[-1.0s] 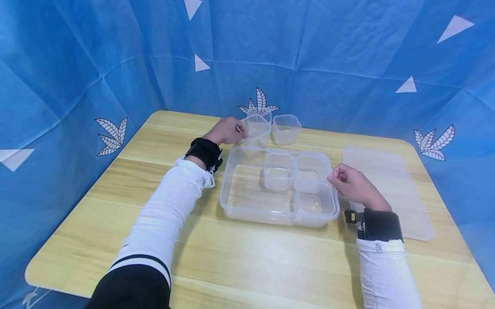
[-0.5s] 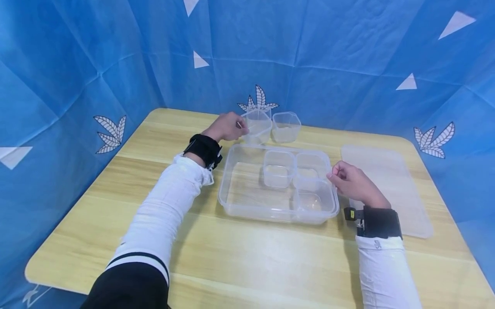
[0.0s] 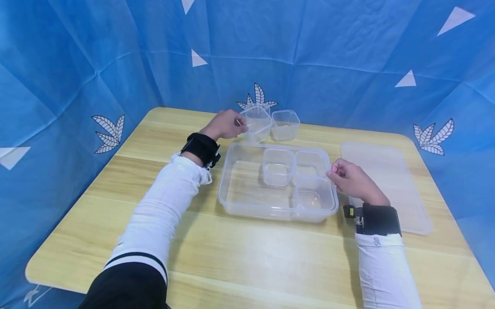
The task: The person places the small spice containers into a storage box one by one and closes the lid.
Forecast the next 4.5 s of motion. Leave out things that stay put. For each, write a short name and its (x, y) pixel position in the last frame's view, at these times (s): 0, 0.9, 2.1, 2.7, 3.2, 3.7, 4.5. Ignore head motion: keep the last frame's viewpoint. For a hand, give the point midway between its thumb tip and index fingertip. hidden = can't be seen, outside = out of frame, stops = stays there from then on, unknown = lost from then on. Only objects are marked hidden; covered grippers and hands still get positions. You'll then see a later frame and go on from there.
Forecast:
small clear plastic spice container: (256, 124) (258, 122) (262, 123) (264, 127) (266, 131) (269, 135) (272, 142)
left hand: (241, 129) (242, 127) (245, 128) (246, 132) (247, 136) (250, 139) (250, 145)

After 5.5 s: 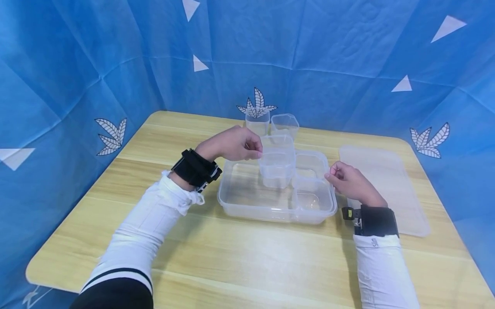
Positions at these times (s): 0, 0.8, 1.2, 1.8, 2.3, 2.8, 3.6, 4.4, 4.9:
small clear plastic spice container: (277, 156) (279, 164) (279, 168) (279, 174) (279, 177) (280, 179) (279, 184) stops
left hand: (254, 157) (257, 164) (256, 167) (256, 173) (257, 176) (257, 178) (257, 181) (259, 184) (259, 186)

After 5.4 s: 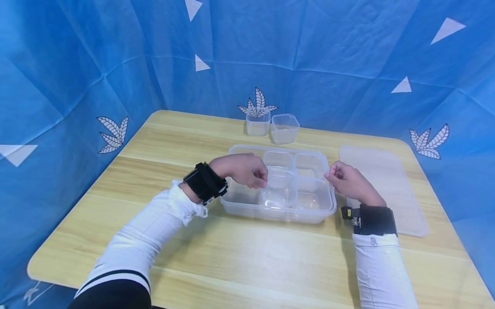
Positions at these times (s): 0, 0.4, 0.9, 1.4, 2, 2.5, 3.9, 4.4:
left hand: (257, 188) (258, 190) (259, 190) (259, 193) (260, 195) (261, 191) (213, 147) (225, 156)
right hand: (323, 177) (323, 177) (323, 177) (324, 177) (324, 177) (323, 176) (323, 177) (327, 166)

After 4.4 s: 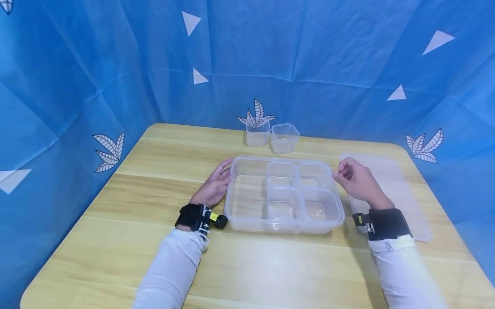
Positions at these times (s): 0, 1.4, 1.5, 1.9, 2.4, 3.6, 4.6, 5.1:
left hand: (227, 168) (229, 170) (229, 170) (231, 172) (232, 178) (232, 176) (233, 172) unknown
right hand: (332, 174) (298, 138) (297, 137) (293, 139) (290, 141) (293, 138) (297, 138) (299, 142)

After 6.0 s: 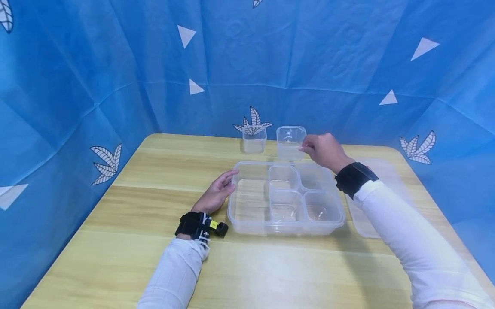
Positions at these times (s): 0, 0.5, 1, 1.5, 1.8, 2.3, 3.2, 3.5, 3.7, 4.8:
small clear plastic spice container: (292, 143) (287, 144) (284, 144) (279, 145) (275, 146) (266, 149) (259, 155) (258, 156) (257, 158) (255, 163)
right hand: (297, 148) (294, 149) (290, 150) (284, 151) (281, 153) (272, 158) (265, 163) (264, 164) (263, 166) (261, 173)

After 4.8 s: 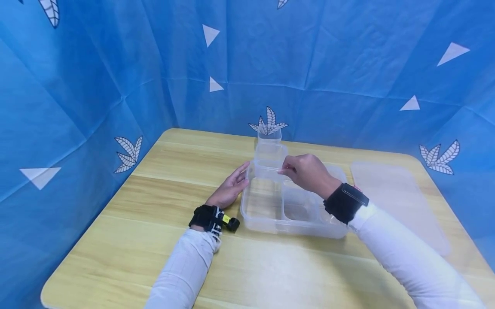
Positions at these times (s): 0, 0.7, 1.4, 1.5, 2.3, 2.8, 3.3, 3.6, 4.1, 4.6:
small clear plastic spice container: (271, 161) (269, 167) (267, 171) (266, 171) (264, 175) (264, 177) stops
right hand: (276, 171) (273, 177) (271, 181) (271, 182) (267, 184) (267, 186) (267, 188) stops

